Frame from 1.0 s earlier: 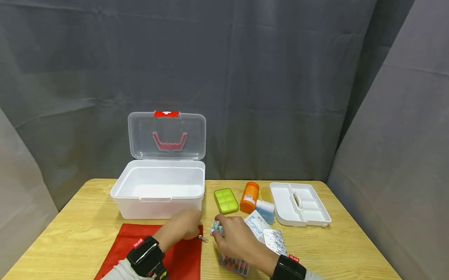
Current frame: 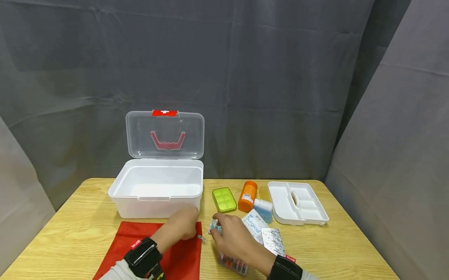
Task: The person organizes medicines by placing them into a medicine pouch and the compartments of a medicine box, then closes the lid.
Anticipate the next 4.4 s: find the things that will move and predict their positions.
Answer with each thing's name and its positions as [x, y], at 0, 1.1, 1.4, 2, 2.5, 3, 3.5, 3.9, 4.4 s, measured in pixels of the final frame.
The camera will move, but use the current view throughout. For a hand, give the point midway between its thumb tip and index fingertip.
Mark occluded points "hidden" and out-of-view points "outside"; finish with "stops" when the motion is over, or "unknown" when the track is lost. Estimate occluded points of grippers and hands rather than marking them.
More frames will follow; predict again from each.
red zippered medicine pouch: [172, 254] [189, 248] [192, 248] [195, 252] [195, 252] [195, 252] [195, 252] [196, 250] [198, 248]
blister pack of blue pills: [215, 226] [225, 230] [225, 230] hidden hidden hidden hidden hidden hidden
left hand: [199, 225] [216, 210] [221, 207] [234, 222] [232, 220] [225, 218] [225, 218] [225, 220] [221, 221]
right hand: [219, 222] [223, 215] [225, 214] [228, 214] stops

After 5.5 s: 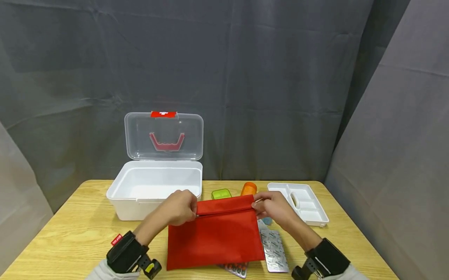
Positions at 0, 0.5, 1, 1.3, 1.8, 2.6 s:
red zippered medicine pouch: [215, 234] [228, 229] [229, 230] stops
left hand: [199, 214] [184, 213] [185, 210] [201, 196] [225, 193] [229, 203]
right hand: [258, 201] [273, 202] stops

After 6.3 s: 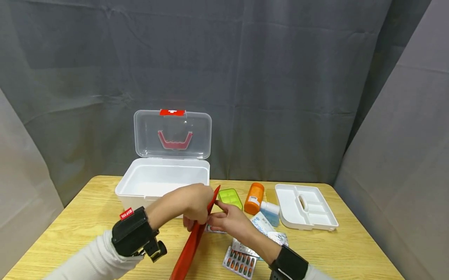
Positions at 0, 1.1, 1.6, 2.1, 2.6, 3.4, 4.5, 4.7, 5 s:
red zippered medicine pouch: [193, 241] [200, 242] [203, 242] [202, 242] [202, 241] [201, 239] stops
left hand: [206, 217] [214, 218] [215, 222] [210, 219] [210, 221] [206, 215] [206, 211] stops
right hand: [216, 206] [219, 217] [223, 221] [224, 221] [226, 218] [228, 226] [233, 216] [239, 218] [249, 226]

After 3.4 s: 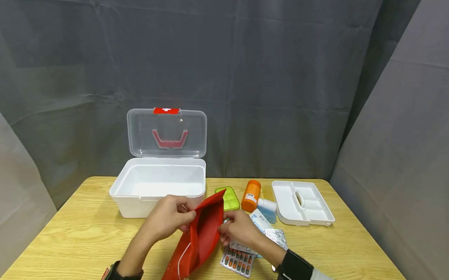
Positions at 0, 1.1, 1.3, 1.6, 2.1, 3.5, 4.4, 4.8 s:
large silver blister pack: [276, 238] [276, 238] [276, 238] [276, 238] [276, 238] [275, 248] [244, 209] [222, 213]
right hand: [225, 225] [230, 214] [236, 217] [247, 224] [271, 227] [284, 226] [262, 191] [241, 194]

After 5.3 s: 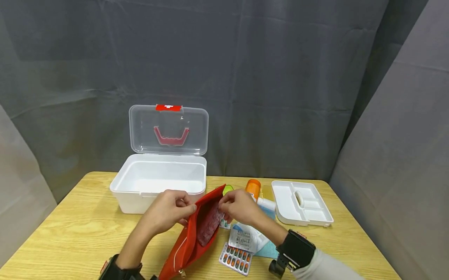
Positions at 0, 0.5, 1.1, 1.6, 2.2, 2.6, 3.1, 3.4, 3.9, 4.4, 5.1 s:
large silver blister pack: [210, 223] [205, 224] [205, 226] [204, 226] [205, 227] [204, 227] [204, 227] [204, 226] [204, 226] [202, 227] [200, 231]
small silver blister pack: [243, 240] [243, 240] [243, 240] [243, 240] [240, 241] [243, 242] [240, 236] [237, 225] [231, 211] [219, 214] [209, 218]
right hand: [227, 205] [220, 215] [227, 203] [239, 218] [247, 235] [251, 232] [249, 225] [247, 214] [242, 201] [228, 204] [222, 206]

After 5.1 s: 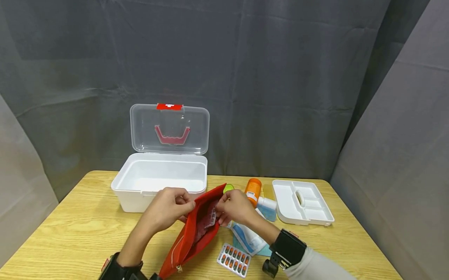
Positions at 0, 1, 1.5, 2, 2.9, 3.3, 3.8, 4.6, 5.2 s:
blister pack of orange and green capsules: [234, 261] [234, 261] [234, 262] [234, 263] [233, 251] [235, 236] [233, 219] [205, 223] [198, 239]
right hand: [223, 206] [233, 221] [235, 249] [235, 251] [235, 234] [239, 221] [239, 204] [219, 208] [207, 220]

